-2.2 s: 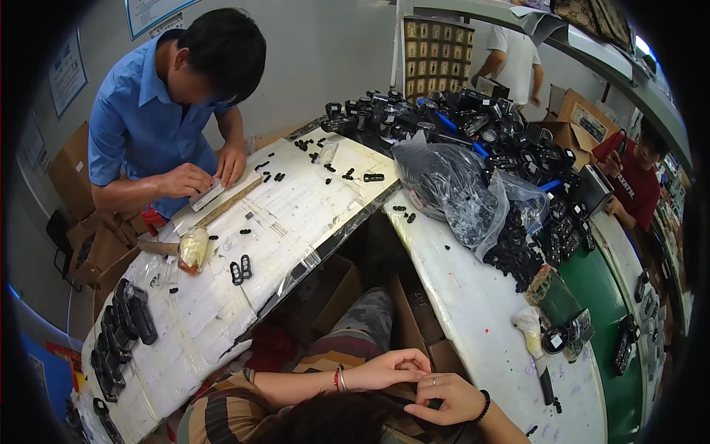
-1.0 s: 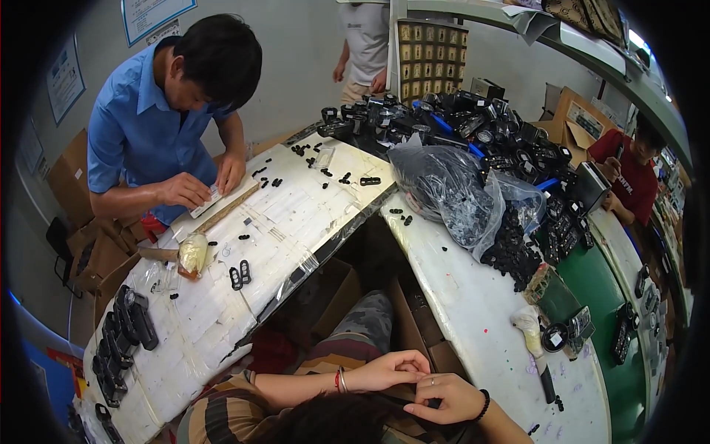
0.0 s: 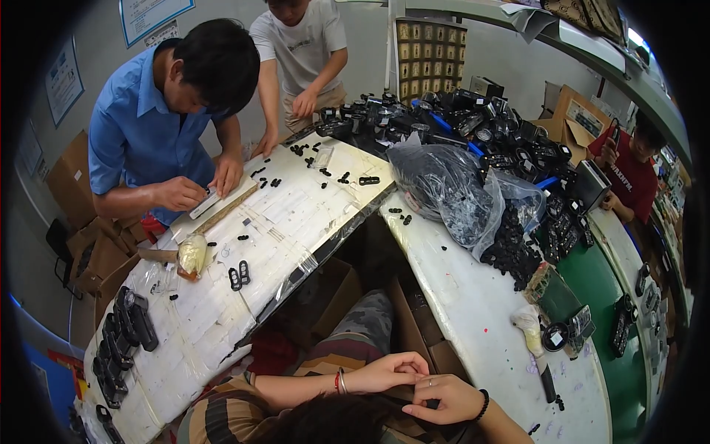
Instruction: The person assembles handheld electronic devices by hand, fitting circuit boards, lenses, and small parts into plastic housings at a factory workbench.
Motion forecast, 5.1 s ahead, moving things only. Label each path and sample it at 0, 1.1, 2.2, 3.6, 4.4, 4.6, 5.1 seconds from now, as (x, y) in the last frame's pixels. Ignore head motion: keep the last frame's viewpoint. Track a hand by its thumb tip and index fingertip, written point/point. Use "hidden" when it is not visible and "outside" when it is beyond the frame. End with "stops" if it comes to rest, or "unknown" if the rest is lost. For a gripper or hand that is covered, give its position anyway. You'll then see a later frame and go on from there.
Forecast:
black oval button frame: (234, 279) (234, 279) (234, 279) (234, 279) (238, 279) (276, 304) (419, 372)
black oval button frame: (243, 272) (243, 272) (243, 272) (243, 272) (244, 271) (257, 261) (240, 261)
right hand: (409, 411)/(420, 410) (426, 371)/(431, 370) (439, 358)/(444, 358) (444, 357)/(447, 356) (445, 355)/(449, 355) (447, 357)/(450, 356) (425, 380)/(423, 360)

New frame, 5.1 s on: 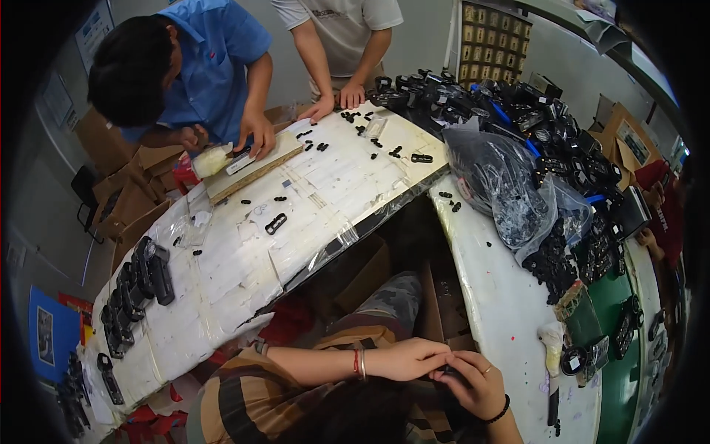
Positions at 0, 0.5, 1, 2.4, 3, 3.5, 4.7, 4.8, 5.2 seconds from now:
black oval button frame: (444, 370) (470, 356) (516, 326) hidden (516, 324) stops
clear plastic cover: (195, 231) (197, 219) (206, 198) (507, 320) (414, 308) hidden hidden hidden hidden
clear plastic cover: (171, 229) (171, 229) hidden hidden hidden hidden (165, 230) (165, 229) (205, 223)
left hand: (446, 359)/(447, 365) (213, 232)/(204, 227) (199, 209)/(196, 211) (479, 298)/(485, 294) (410, 298)/(413, 297) (389, 331)/(394, 324) (183, 249)/(176, 246) (179, 254)/(172, 255) (199, 223)/(202, 223)
right hand: (446, 378)/(451, 357) (468, 361)/(475, 349) (515, 337)/(522, 322) (522, 335)/(523, 312) (533, 332)/(525, 323) (524, 335)/(514, 331) (519, 338)/(511, 337) stops

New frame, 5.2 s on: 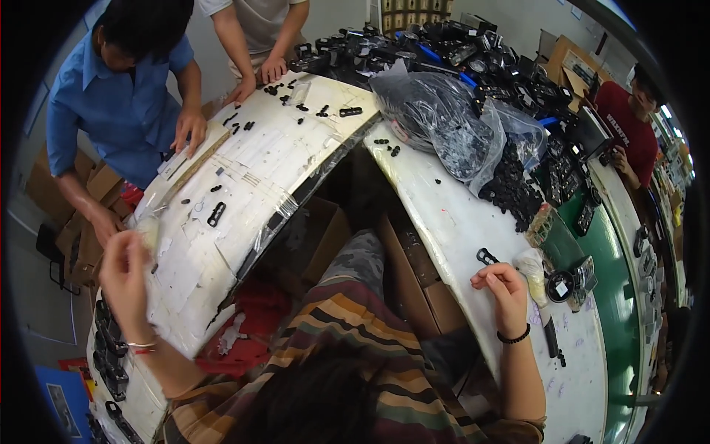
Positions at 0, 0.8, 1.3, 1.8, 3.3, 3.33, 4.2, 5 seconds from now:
clear plastic cover: (142, 235) (435, 279) (448, 284) (459, 271) (485, 253) (486, 254) (478, 264) (477, 264)
left hand: (139, 238)/(143, 237) (423, 259)/(428, 253) (436, 291)/(450, 266) (450, 267)/(448, 253) (423, 295)/(431, 296) (418, 304)/(425, 306) (467, 269)/(471, 263) (468, 270)/(472, 263)
right hand: (489, 275)/(482, 273) (469, 292)/(466, 266) (471, 283)/(434, 298) (471, 277)/(445, 271) (479, 275)/(497, 247) (480, 275)/(498, 247) (471, 282)/(488, 250) (472, 285)/(485, 251)

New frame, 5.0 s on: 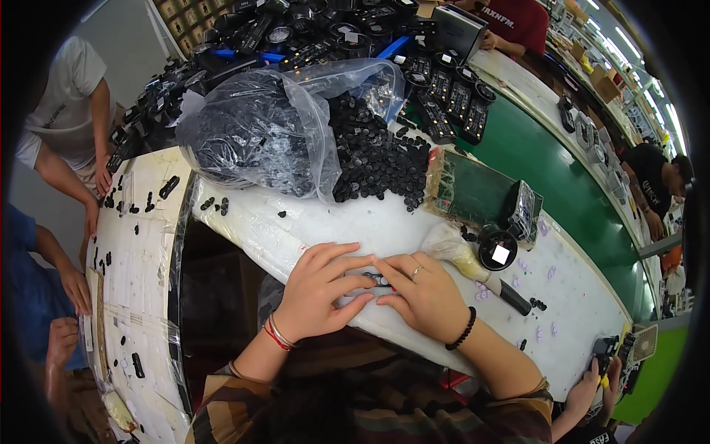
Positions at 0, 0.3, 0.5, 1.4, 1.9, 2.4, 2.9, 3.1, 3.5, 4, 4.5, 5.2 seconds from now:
black handheld device with round head: hidden hidden hidden hidden hidden hidden hidden hidden (315, 71) (375, 135) (432, 228) (362, 280)
left hand: (367, 295)/(368, 285) (365, 296)/(372, 269) (365, 296)/(376, 265) (356, 184)/(355, 180) (370, 271)/(370, 267) (364, 282)/(368, 272) (363, 281)/(368, 269) (314, 108)/(321, 98) (320, 87)/(302, 63) (371, 221)/(345, 170) (314, 301)/(309, 212) (330, 250)/(346, 249)
right hand: (383, 304)/(377, 262) (390, 300)/(387, 264) (388, 300)/(383, 264) (386, 296)/(385, 263) (392, 280)/(395, 265) (393, 284)/(391, 276) (395, 296)/(393, 283) (395, 296)/(394, 283) (391, 297)/(392, 284) (398, 297)/(408, 224) (413, 289)/(405, 239) (380, 302)/(368, 259)

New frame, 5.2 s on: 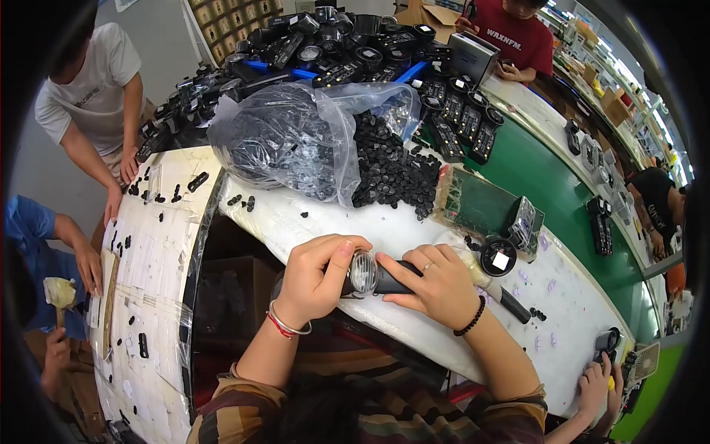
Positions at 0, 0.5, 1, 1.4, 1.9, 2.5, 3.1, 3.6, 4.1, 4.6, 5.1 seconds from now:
clear plastic cover: hidden hidden hidden (407, 266) (400, 271) (403, 270) (395, 281) (388, 284) (400, 280) (386, 282) (197, 352)
black handheld device with round head: (375, 276) (371, 278) (364, 272) (401, 239) (400, 243) (403, 244) (392, 252) (389, 257) (403, 254) (387, 255) (184, 329)
left hand: (350, 244)/(363, 246) (343, 244)/(358, 249) (297, 231)/(342, 239) (401, 277)/(404, 234) (408, 294)/(392, 229) (401, 280)/(393, 230) (392, 273)/(391, 246) (384, 271)/(382, 257) (410, 299)/(396, 238) (395, 301)/(384, 237) (214, 367)/(170, 316)
right hand: (389, 301)/(381, 258) (383, 303)/(378, 259) (383, 299)/(386, 255) (428, 251)/(397, 245) unknown

